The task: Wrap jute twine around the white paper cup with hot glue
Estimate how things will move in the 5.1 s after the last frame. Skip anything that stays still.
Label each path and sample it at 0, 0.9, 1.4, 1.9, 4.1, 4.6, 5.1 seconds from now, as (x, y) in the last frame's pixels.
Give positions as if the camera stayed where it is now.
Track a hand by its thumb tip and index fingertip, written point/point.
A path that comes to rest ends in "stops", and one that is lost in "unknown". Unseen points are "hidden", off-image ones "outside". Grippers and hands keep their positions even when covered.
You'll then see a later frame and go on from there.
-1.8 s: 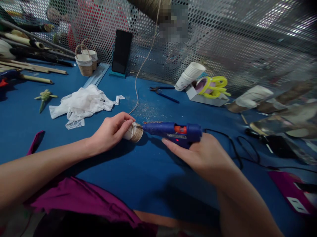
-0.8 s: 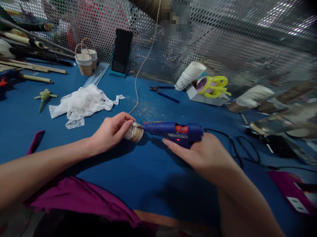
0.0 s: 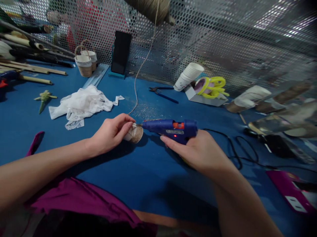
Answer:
blue hot glue gun: hidden (177, 132) (177, 135) (178, 133) (174, 127) (172, 125) hidden

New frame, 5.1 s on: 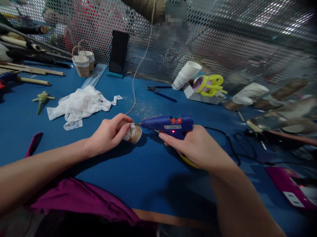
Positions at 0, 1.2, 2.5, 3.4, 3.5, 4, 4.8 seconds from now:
blue hot glue gun: hidden (175, 128) (170, 114) stops
white paper cup partly wrapped in twine: (132, 134) (132, 133) (139, 141) (136, 140) stops
left hand: (128, 125)/(132, 123) (129, 125)/(131, 123) (135, 143)/(147, 121) (135, 140)/(143, 118) (135, 137)/(141, 115) (135, 132)/(139, 113) (135, 136)/(142, 116)

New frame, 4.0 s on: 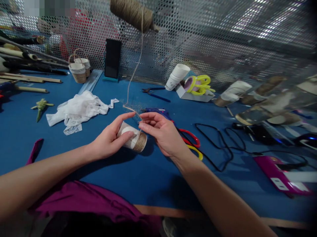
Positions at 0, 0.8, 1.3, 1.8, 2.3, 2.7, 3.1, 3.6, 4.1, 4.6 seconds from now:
white paper cup partly wrapped in twine: (133, 138) (135, 138) (135, 139) (136, 140) (128, 128) (129, 130) (130, 130) stops
left hand: (133, 132)/(135, 115) (132, 136)/(138, 117) (132, 138)/(139, 118) (132, 141)/(141, 119) (127, 122)/(129, 110) (129, 125)/(131, 113) (129, 128)/(132, 115) (132, 137)/(138, 119) (131, 129)/(136, 119) (131, 133)/(138, 120)
right hand: (139, 125)/(141, 116) (140, 126)/(142, 120) (140, 126)/(141, 120) (139, 126)/(140, 121) (144, 119)/(143, 122) (131, 135)/(137, 120) (133, 133)/(137, 121) (145, 121)/(145, 119) (137, 131)/(142, 119) (137, 131)/(141, 120)

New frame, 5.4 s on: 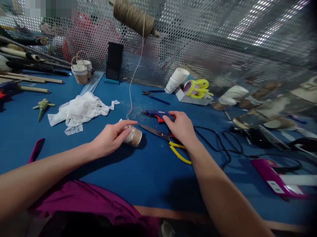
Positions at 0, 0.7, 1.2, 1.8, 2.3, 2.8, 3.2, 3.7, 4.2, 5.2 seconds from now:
blue hot glue gun: (161, 116) (161, 117) (168, 112) (171, 125) (167, 129) (168, 131) (168, 132) (168, 133) (168, 134) (167, 126)
left hand: (130, 129)/(136, 125) (129, 130)/(132, 128) (128, 126)/(131, 128) (127, 125)/(130, 127) (128, 125)/(130, 127) (127, 126)/(129, 127) (127, 125)/(129, 127) (128, 126)/(130, 126) (127, 126)/(129, 126) (128, 129)/(131, 124)
right hand: (162, 116)/(164, 114) (161, 121)/(165, 122) (165, 123)/(163, 118) (161, 133)/(166, 137) (157, 137)/(158, 138) (156, 139)/(156, 139) (157, 140)/(158, 140) (157, 141)/(156, 141) (157, 142)/(155, 141) (158, 135)/(164, 139)

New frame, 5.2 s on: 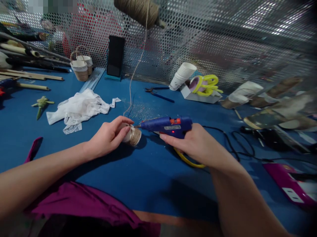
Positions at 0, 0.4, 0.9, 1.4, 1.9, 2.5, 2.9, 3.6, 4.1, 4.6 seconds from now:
blue hot glue gun: (171, 126) (172, 125) (173, 125) (173, 126) (169, 123) (167, 113) stops
white paper cup partly wrapped in twine: (131, 136) (130, 135) (130, 135) (130, 135) (131, 135) (131, 132) (133, 141) stops
strand of jute twine: (131, 80) (131, 80) (131, 80) (131, 80) (131, 80) (131, 80) (133, 75) (138, 80) (136, 80) (134, 80)
left hand: (128, 128)/(132, 123) (128, 130)/(134, 119) (128, 130)/(134, 119) (127, 130)/(134, 119) (128, 130)/(134, 120) (128, 130)/(133, 116) (133, 146)/(141, 141) (132, 135)/(135, 127) (132, 137)/(137, 129) (132, 138)/(136, 130)
right hand: (160, 136)/(167, 140) (160, 134)/(174, 145) (161, 135)/(178, 149) (161, 136)/(184, 153) (159, 132)/(169, 143) (164, 113)/(169, 119) (138, 119)/(127, 128) (144, 120)/(148, 122) (140, 121)/(143, 125) (136, 125)/(140, 129)

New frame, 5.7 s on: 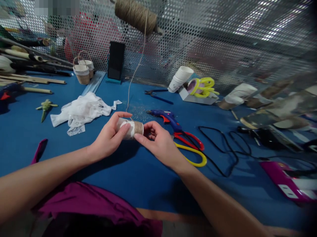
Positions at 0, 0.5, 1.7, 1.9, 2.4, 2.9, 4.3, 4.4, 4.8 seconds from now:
blue hot glue gun: (167, 117) (167, 117) (167, 117) (167, 117) (167, 117) (170, 109) (172, 128) stops
white paper cup partly wrapped in twine: (130, 129) (134, 130) (135, 133) (135, 132) (134, 134) stops
left hand: (130, 124)/(131, 117) (131, 131)/(135, 118) (134, 132)/(140, 123) (134, 130)/(138, 124) (132, 131)/(137, 128) (132, 133)/(135, 131) (130, 125)/(133, 128) stops
right hand: (134, 134)/(141, 131) (144, 123)/(145, 129) (140, 130)/(145, 126) (145, 127)/(145, 125) (173, 112)/(172, 115) (169, 121)/(171, 117) (161, 138)/(164, 141) stops

